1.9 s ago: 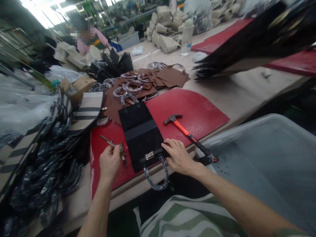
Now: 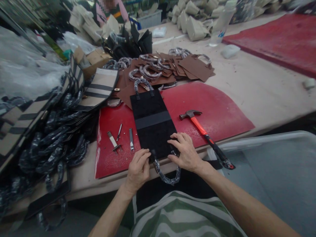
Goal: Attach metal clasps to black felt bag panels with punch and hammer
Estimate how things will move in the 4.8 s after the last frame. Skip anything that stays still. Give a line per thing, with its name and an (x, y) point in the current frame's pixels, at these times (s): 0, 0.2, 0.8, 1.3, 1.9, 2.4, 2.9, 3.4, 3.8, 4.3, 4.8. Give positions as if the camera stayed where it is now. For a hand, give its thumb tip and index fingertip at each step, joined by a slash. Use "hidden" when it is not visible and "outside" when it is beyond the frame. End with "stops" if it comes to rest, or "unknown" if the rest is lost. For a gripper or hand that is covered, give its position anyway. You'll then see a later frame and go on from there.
claw hammer with orange and black handle: (203, 133) (203, 133) (203, 133) (203, 133) (203, 133) (203, 133) (203, 133) (203, 133) (203, 133) (204, 123) hidden
flat steel chisel punch: (131, 140) (131, 140) (131, 140) (132, 134) (148, 141) (148, 142) (150, 146) (152, 144) (154, 146) (157, 143) (157, 145)
left hand: (145, 159)/(151, 154) (131, 145)/(132, 142) (119, 130)/(117, 131) (133, 138)/(129, 144) (152, 143)/(148, 139) (153, 144)/(151, 142) (155, 148)/(155, 144) (157, 148)/(158, 145) (158, 149)/(159, 146) stops
right hand: (170, 155)/(167, 142) (170, 154)/(167, 142) (170, 151)/(167, 141) (169, 153)/(167, 142) (169, 154)/(167, 142) (169, 155)/(167, 142) (169, 155)/(167, 142) (170, 154)/(168, 142) (203, 139)/(204, 136) (199, 141)/(200, 149) unknown

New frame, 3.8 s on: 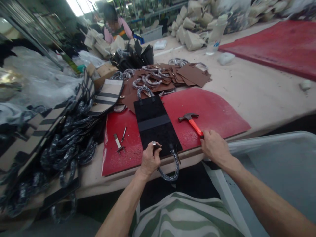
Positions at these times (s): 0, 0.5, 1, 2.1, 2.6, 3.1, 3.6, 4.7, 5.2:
claw hammer with orange and black handle: (200, 134) (194, 123) hidden (194, 138) (194, 138) (194, 138) (194, 138) (194, 137) (204, 113)
flat steel chisel punch: (155, 145) (156, 144) (156, 146) (157, 152) (155, 145) (159, 143) (156, 144) (160, 144) (161, 142)
right hand: (200, 139)/(202, 137) (189, 137)/(192, 144) unknown

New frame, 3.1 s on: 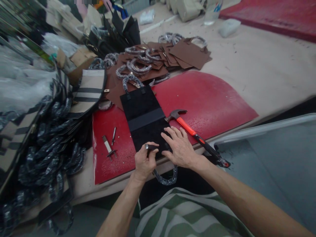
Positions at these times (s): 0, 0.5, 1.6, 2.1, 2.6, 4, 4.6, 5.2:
claw hammer with orange and black handle: (193, 133) (193, 133) (192, 132) (206, 112) (211, 136) (191, 131) stops
flat steel chisel punch: (151, 147) (148, 147) (154, 146) (156, 142) (157, 144) (119, 135) (119, 142) (119, 142)
thin round hole punch: (114, 136) (114, 136) (114, 136) (114, 136) (114, 136) (114, 136) (115, 129) (145, 144)
left hand: (155, 149)/(157, 146) (153, 149)/(156, 147) (156, 150)/(159, 146) (157, 149)/(159, 146) (157, 149)/(159, 146) (115, 142)/(116, 143) (114, 134)/(114, 134) (147, 143)/(147, 143)
right hand: (163, 151)/(161, 134) (163, 152)/(161, 134) (195, 137)/(196, 134) (194, 140)/(200, 148) (198, 158)/(203, 161) (163, 149)/(159, 134) (162, 150)/(158, 134) (162, 152)/(158, 134)

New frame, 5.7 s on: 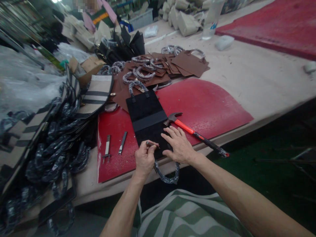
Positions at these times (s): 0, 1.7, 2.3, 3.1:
claw hammer with orange and black handle: (192, 132) (210, 136) (195, 127) (199, 127)
thin round hole punch: (153, 144) (160, 143) (158, 143) (117, 142)
left hand: (153, 145)/(155, 144) (158, 147)/(161, 146) (158, 147)/(161, 146) (121, 143)/(120, 143)
right hand: (164, 151)/(162, 134) (200, 156)/(204, 163) (185, 135)/(185, 126) (170, 154)/(165, 137)

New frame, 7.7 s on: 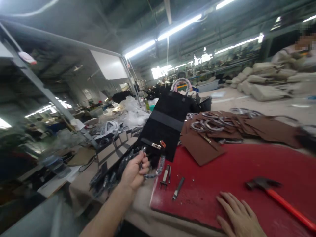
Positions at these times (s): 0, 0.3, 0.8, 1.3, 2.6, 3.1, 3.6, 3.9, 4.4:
claw hammer with orange and black handle: (286, 207) (286, 207) (286, 207) (286, 207) (286, 207) (286, 207) (286, 207) (286, 207) (309, 231)
black felt bag panel with handles: (165, 123) (218, 175) (218, 176) (216, 174) stops
two-pronged metal punch: (165, 177) (165, 177) (165, 177) (165, 177) (185, 183) (194, 191) (196, 195) (199, 198) (205, 199)
left hand: (144, 151)/(145, 155) (215, 217)/(218, 229) (234, 231)/outside (216, 227)/outside (193, 191)/(190, 186) (202, 199)/(203, 195) (206, 202)/(206, 201) (207, 204)/(208, 204) (211, 207)/(213, 204)
right hand: (221, 215)/(215, 198) (263, 225)/(253, 208) (244, 231)/(236, 209) (235, 223)/(230, 202) (230, 230)/(230, 203) (231, 230)/(230, 203) (231, 229)/(230, 203) (279, 231)/(276, 214) outside

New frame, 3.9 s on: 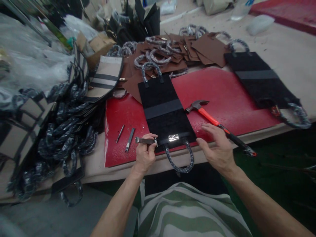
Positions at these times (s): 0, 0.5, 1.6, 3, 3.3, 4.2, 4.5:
two-pronged metal punch: (146, 141) (151, 140) (157, 138) (156, 144) (152, 133) (165, 126) (164, 126)
left hand: (154, 142)/(155, 141) (157, 143)/(158, 140) (159, 143)/(161, 140) (161, 146)/(162, 142) (163, 135)/(162, 133) (174, 131)/(175, 129) (175, 131)/(176, 128)
right hand: (200, 137)/(201, 126) (218, 131)/(220, 131) unknown

